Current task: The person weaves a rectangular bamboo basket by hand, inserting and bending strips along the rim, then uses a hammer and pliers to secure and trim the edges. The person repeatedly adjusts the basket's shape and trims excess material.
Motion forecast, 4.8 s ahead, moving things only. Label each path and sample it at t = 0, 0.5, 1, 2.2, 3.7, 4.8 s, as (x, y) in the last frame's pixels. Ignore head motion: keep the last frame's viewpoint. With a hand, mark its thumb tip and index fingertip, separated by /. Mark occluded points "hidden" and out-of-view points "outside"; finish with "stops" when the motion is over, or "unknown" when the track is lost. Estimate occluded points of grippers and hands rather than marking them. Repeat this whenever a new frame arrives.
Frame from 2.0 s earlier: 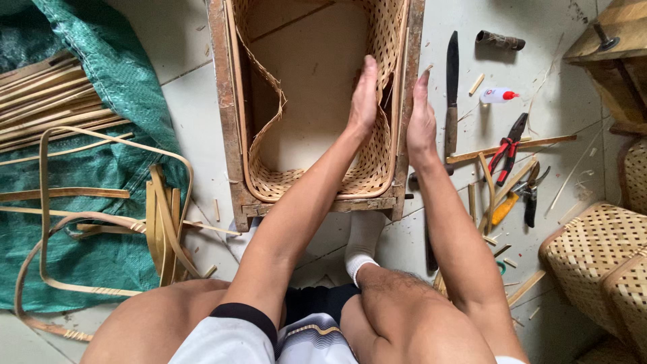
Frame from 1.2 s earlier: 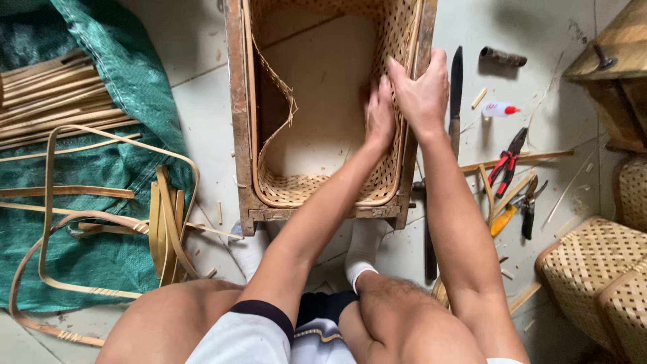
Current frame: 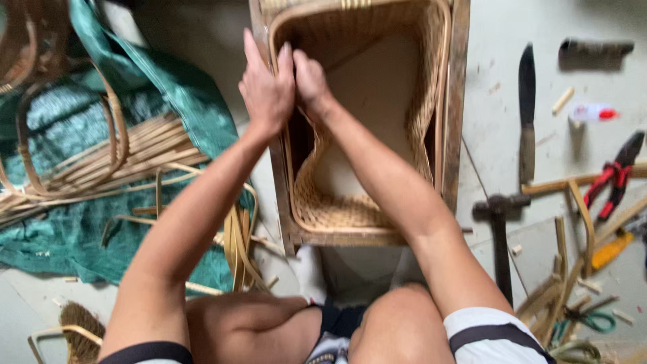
woven bamboo basket: (362, 113) (350, 113) (353, 114) (358, 129) (354, 115) (351, 118)
rectangular wooden mold frame: (362, 119) (354, 121) (357, 124) (360, 136) (357, 125) (352, 127)
left hand: (288, 52)/(244, 32) (316, 111)/(242, 76) (310, 111)/(251, 79) (312, 149)/(247, 105) (299, 125)/(260, 101) (289, 120)/(265, 105)
right hand: (300, 50)/(285, 65) (310, 109)/(296, 118) (310, 114)/(304, 123) (323, 173)/(325, 160) (293, 143)/(301, 111) (298, 158)/(305, 124)

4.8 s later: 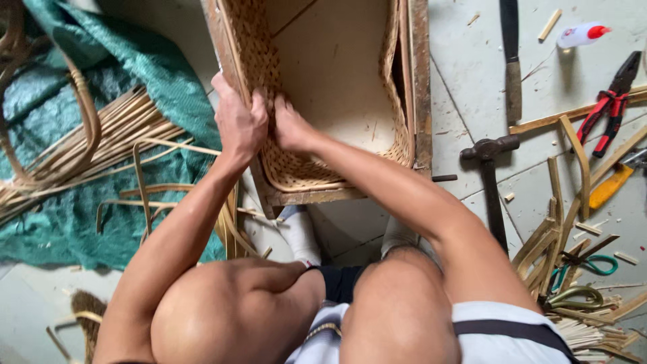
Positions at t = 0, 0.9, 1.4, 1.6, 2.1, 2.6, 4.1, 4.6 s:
woven bamboo basket: (326, 81) (337, 71) (340, 71) (343, 67) (313, 69) (328, 84) (351, 71) (349, 75)
rectangular wooden mold frame: (326, 89) (333, 78) (338, 77) (343, 72) (315, 76) (308, 92) (361, 76) (363, 82)
left hand: (257, 87)/(228, 73) (261, 101)/(235, 80) (267, 107)/(240, 90) (267, 106)/(241, 89) (272, 89)/(197, 62) (371, 49)/(383, 49) (388, 41)/(394, 45) (393, 16)/(396, 35)
right hand: (277, 130)/(280, 92) (281, 70)/(281, 80) (254, 31)/(249, 55) (248, 17)/(248, 7) (300, 14)/outside (350, 52)/(383, 0) outside outside

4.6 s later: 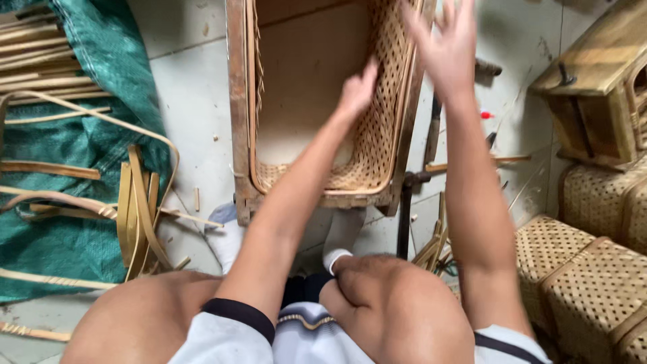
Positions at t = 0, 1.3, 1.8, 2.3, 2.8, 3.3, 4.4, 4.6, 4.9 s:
woven bamboo basket: (329, 86) (340, 83) (329, 67) (337, 49) (343, 81) (350, 75) (333, 77) (333, 92) (325, 97)
rectangular wooden mold frame: (329, 95) (322, 81) (309, 67) (319, 50) (332, 81) (345, 74) (334, 74) (333, 91) (325, 100)
left hand: (378, 51)/(365, 66) (258, 51)/(232, 3) (269, 82)/(196, 37) (252, 100)/(270, 64) (302, 171)/(289, 138) (290, 163)/(291, 160) (278, 204)/(288, 141) (288, 193)/(298, 140) (303, 167)/(295, 153)
right hand: (407, 19)/outside (381, 160)/(426, 137) (415, 113)/(422, 81) (423, 86)/(428, 72) (427, 39)/(439, 15) (339, 177)/(336, 151) (334, 182)/(330, 153) (346, 165)/(335, 126) (318, 54)/(306, 54)

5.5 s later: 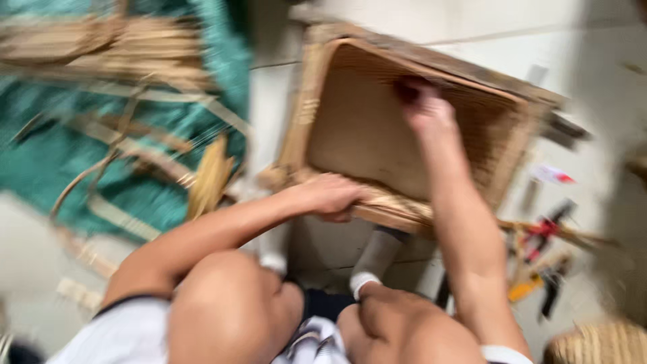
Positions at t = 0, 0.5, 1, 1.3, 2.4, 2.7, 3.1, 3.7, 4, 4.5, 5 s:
woven bamboo basket: (414, 131) (403, 141) stops
rectangular wooden mold frame: (414, 133) (402, 144) stops
thin bamboo strip bent into an open rectangle: (111, 152) (111, 152) (119, 170) (109, 172) (96, 157) (91, 140) (134, 169) (417, 223) (414, 213) (387, 203) (384, 193)
left hand: (346, 215)/(367, 201) (236, 179)/(225, 165) (179, 222)/(178, 214) (177, 224)/(177, 217) outside/(1, 180) (12, 237)/(22, 234) (56, 125)/(57, 104) (333, 99)/(343, 91) (335, 172)/(346, 146) (306, 164)/(304, 159) (311, 165)/(309, 156)
right hand: (421, 80)/(416, 74) (432, 162)/(432, 147) (431, 206)/(427, 186) (423, 218)/(421, 198) (432, 242)/(434, 223) (420, 248)/(420, 228) (496, 271)/(501, 174) (555, 198)/(573, 174) (540, 179)/(560, 156) (488, 176)/(505, 160) (493, 165)/(502, 159)

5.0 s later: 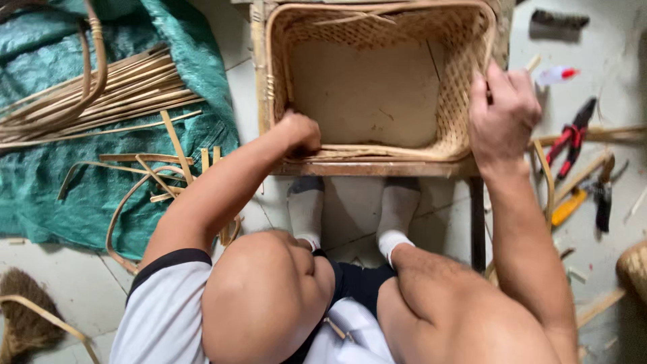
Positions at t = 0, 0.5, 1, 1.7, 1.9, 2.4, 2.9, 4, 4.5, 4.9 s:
woven bamboo basket: (378, 81) (378, 81) (378, 81) (378, 81) (378, 81) (378, 81) (377, 99) (376, 99) (370, 100) (366, 107)
thin bamboo strip bent into an open rectangle: (384, 152) (375, 155) (374, 152) (376, 157) (378, 154) (369, 157) (364, 164) (367, 161) (373, 161) (363, 165)
left hand: (312, 148)/(309, 141) (392, 31)/(389, 27) (372, 61)/(376, 60) (371, 55)/(373, 56) (381, 38)/(378, 39) (312, 129)/(306, 131) (302, 161)/(296, 164) (311, 165)/(303, 169) (341, 199)/(336, 153) (326, 197)/(338, 174)
right hand: (479, 81)/(488, 71) (492, 86)/(500, 93) (468, 65)/(490, 86) (486, 59)/(530, 20) (480, 56)/(516, 30) (398, 107)/(400, 95) (331, 158)/(348, 156) (336, 157)/(362, 157) (356, 152)/(350, 151) (349, 159)/(348, 165)

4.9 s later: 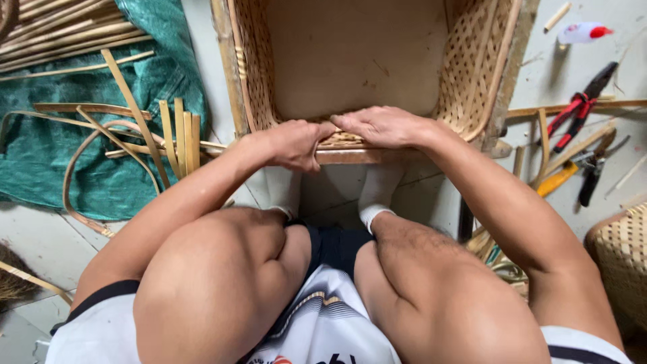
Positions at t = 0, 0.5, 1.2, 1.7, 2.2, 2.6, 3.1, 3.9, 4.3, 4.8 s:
woven bamboo basket: (369, 61) (373, 59) (367, 41) (369, 39) (373, 33) (374, 39) (369, 50) (379, 45) stops
thin bamboo strip bent into an open rectangle: (359, 126) (365, 129) (365, 116) (367, 120) (360, 118) (362, 117) (356, 123) (371, 120) stops
knife with a long black blade: hidden hidden hidden hidden hidden (532, 58) (532, 58) (532, 58) (531, 53) (381, 197)
left hand: (316, 168)/(330, 139) (335, 177)/(352, 139) (335, 177)/(357, 135) outside outside (333, 134)/(334, 92) (297, 159)/(287, 128) (293, 140)/(300, 122) (301, 157)/(297, 127) (288, 155)/(258, 107)
right hand: (344, 125)/(341, 127) (371, 127)/(368, 127) (376, 127)/(367, 121) outside (370, 152)/(381, 99) (368, 162)/(370, 106) (356, 163)/(353, 112) (578, 107)/(576, 101) (520, 29)/(526, 29) (427, 192)/(413, 162)

